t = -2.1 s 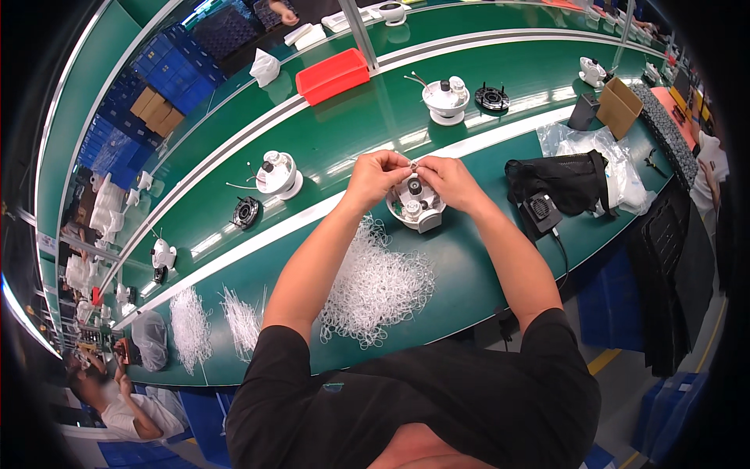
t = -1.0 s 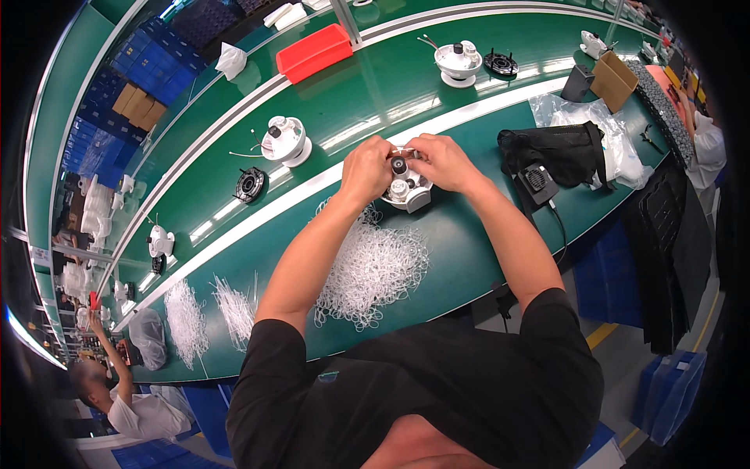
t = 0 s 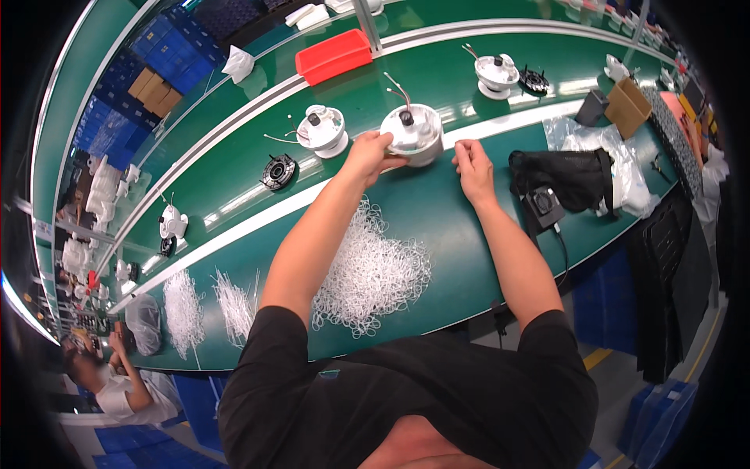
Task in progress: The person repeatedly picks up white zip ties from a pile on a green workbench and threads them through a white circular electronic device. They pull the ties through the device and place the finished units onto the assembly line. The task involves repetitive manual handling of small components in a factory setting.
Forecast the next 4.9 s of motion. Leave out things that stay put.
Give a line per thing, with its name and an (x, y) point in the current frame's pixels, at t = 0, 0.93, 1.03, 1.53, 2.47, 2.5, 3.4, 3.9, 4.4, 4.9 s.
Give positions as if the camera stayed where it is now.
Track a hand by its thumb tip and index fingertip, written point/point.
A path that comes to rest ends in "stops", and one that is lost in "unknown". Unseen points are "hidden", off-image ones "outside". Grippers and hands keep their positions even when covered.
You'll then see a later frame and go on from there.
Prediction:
white round device: (412, 132) (555, 86) stops
white round device: (322, 131) (360, 118) (383, 136) (438, 208) (448, 214) (448, 213) (444, 203) stops
small white tie loop: hidden hidden hidden hidden hidden hidden hidden hidden (378, 210) (391, 169)
left hand: (393, 135)/(399, 140) (350, 134)/(364, 134) (364, 147)/(378, 148) (414, 198)/(422, 206) (426, 200)/(432, 210) (426, 199)/(432, 209) (377, 205)/(367, 202) (368, 195)/(360, 189) (376, 201)/(374, 196) (390, 158)/(390, 156)
right hand: (457, 147)/(457, 150) (460, 133)/(457, 125) (453, 128)/(450, 123) (438, 162)/(430, 162) (437, 162)/(429, 157) stops

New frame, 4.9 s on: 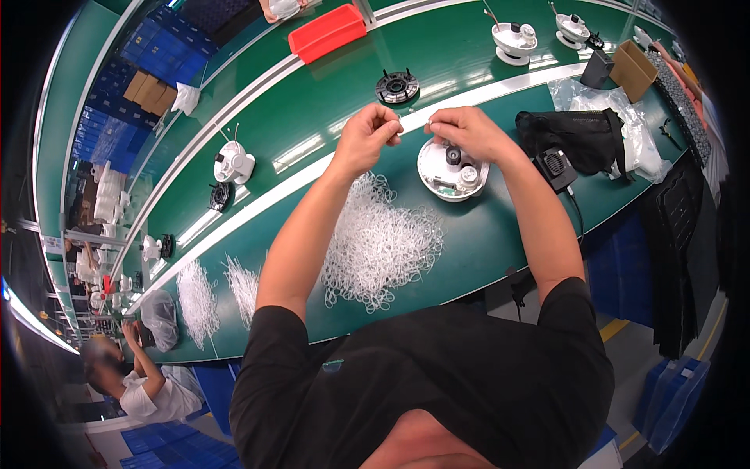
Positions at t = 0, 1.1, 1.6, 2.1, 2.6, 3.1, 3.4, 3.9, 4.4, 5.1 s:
white round device: (454, 168) (464, 165) (464, 163) (468, 159) (462, 157) (425, 94) (394, 77) (493, 36) stops
small white tie loop: (398, 136) (433, 128) (441, 136) hidden hidden hidden hidden hidden hidden hidden
left hand: (397, 125)/(396, 124) (431, 132)/(429, 131) (435, 142)/(431, 137) (438, 148)/(430, 147) (427, 145)/(418, 144) (398, 108)/(403, 112) (379, 92)/(380, 103) (386, 180)/(383, 177) (410, 173)/(408, 172) (326, 109)/(332, 115)
right hand: (435, 129)/(432, 131) (440, 125)/(431, 116) (450, 110)/(444, 114) (453, 148)/(448, 141) (459, 143)/(454, 134) (467, 118)/(468, 111) (461, 125)/(464, 113) (456, 134)/(456, 126) stops

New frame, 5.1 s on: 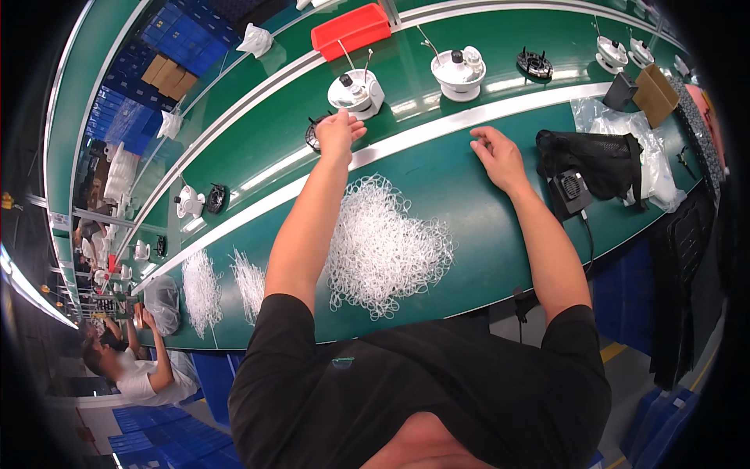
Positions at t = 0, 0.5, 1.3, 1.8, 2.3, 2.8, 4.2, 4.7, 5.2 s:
white round device: (355, 94) (398, 96) (448, 164) (447, 164) (449, 168) (453, 167) (418, 126) (369, 91) (369, 91)
small white tie loop: hidden hidden (405, 146) (418, 108) (444, 129) hidden hidden hidden hidden
left hand: (344, 107)/(350, 113) (381, 109)/(395, 112) (398, 142)/(400, 140) (410, 109)/(413, 110) (440, 129)/(437, 131) (435, 145)/(439, 139) (391, 120)/(399, 125) (366, 118)/(363, 127) (388, 181)/(378, 182)
right hand: (476, 145)/(476, 135) (469, 130)/(471, 116) (453, 131)/(444, 131) (445, 128)/(438, 126) (452, 129)/(442, 120) (462, 116)/(453, 120) (475, 128)/(473, 128) (472, 134)/(472, 132) (470, 136)/(469, 133)

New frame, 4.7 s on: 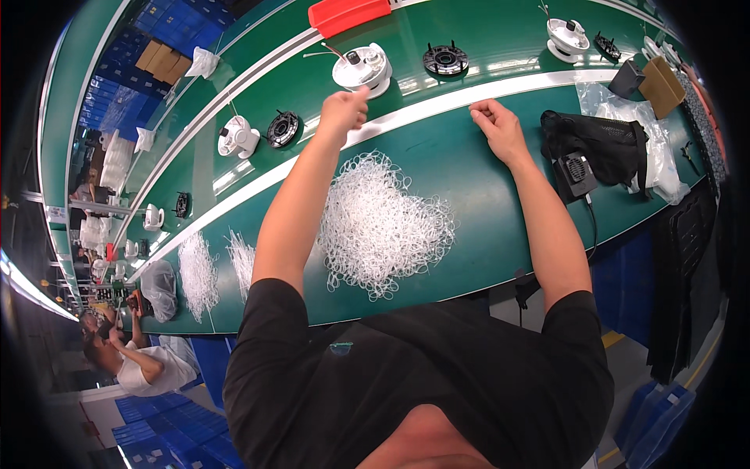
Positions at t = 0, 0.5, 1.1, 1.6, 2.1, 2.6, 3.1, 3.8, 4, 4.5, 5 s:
white round device: (238, 138) (238, 138) (238, 138) (261, 120) (351, 112) (435, 144) (451, 151) stops
small white tie loop: hidden (387, 164) hidden hidden hidden hidden (406, 113) (443, 107) (443, 111) hidden hidden
left hand: (364, 95)/(361, 105) (386, 159)/(376, 160) (284, 123)/(286, 121) (252, 127)/(257, 131) (334, 120)/(344, 120) (410, 143)/(415, 143) (404, 114)/(404, 111) (442, 115)/(439, 109) (444, 119)/(439, 119) (434, 128)/(435, 124) (424, 122)/(420, 118)
right hand: (473, 112)/(473, 110) (471, 114)/(471, 111) (474, 115)/(474, 113) (475, 115)/(474, 110) (399, 118)/(408, 91) (446, 98)/(446, 104) (450, 104)/(444, 106) (450, 112)/(442, 108) (450, 113)/(443, 108) (464, 105)/(457, 112) (461, 126)/(458, 118)

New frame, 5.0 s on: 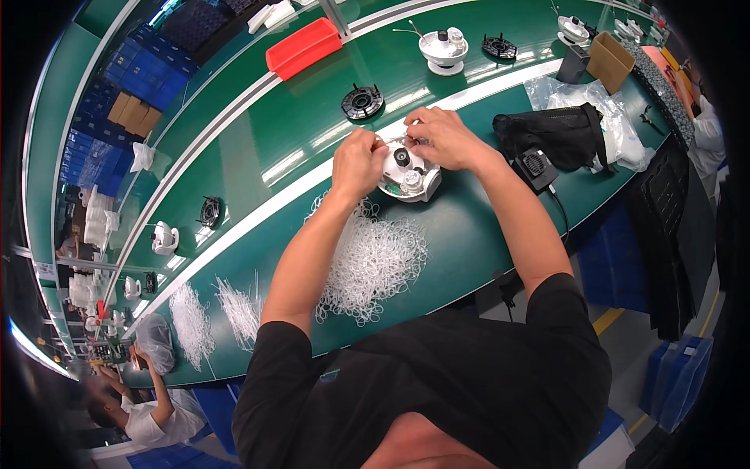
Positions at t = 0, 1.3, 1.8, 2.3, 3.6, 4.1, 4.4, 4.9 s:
white round device: (409, 169) (336, 86) stops
white round device: (164, 239) (164, 239) (164, 239) (164, 239) (164, 239) (180, 207) (171, 193) (366, 140)
left hand: (383, 149)/(379, 147) (350, 162)/(337, 165) (365, 186)/(363, 183) (361, 172)/(362, 171) (172, 210)/(176, 207) (194, 204)/(199, 208) (202, 193)/(204, 192) (347, 157)/(346, 151)
right hand: (418, 148)/(414, 140) (424, 138)/(424, 135) (423, 139)/(423, 136) (421, 139)/(420, 135) (416, 138)/(416, 137) (416, 146)/(418, 143) (411, 139)/(411, 139) (399, 129)/(401, 118)

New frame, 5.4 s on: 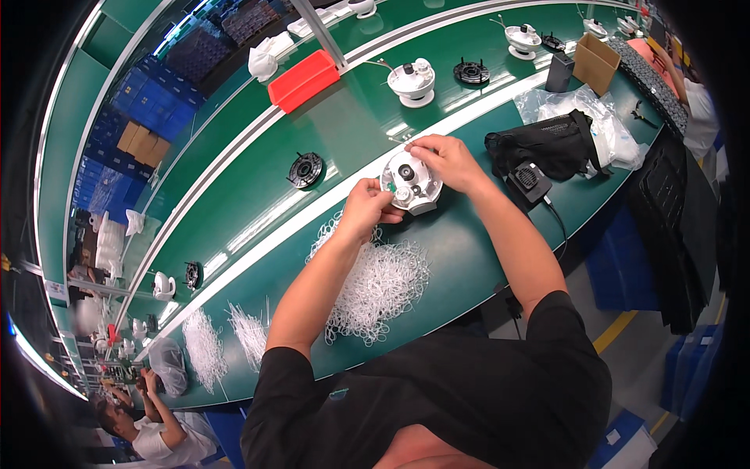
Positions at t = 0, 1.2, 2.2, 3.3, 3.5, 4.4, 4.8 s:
white round device: (411, 181) (404, 180) (404, 180) (405, 181) (404, 183) (326, 142) (338, 133)
left hand: (391, 192)/(386, 187) (390, 154)/(388, 145) (393, 162)/(391, 159) (386, 167)/(389, 162) (386, 163)/(385, 159) (313, 150)/(318, 157) (342, 218)/(337, 210)
right hand: (415, 151)/(411, 147) (402, 155)/(398, 156) (400, 156)/(394, 146) (412, 163)/(412, 158) (413, 162)/(414, 158) (420, 150)/(420, 149) (419, 153)/(419, 152)

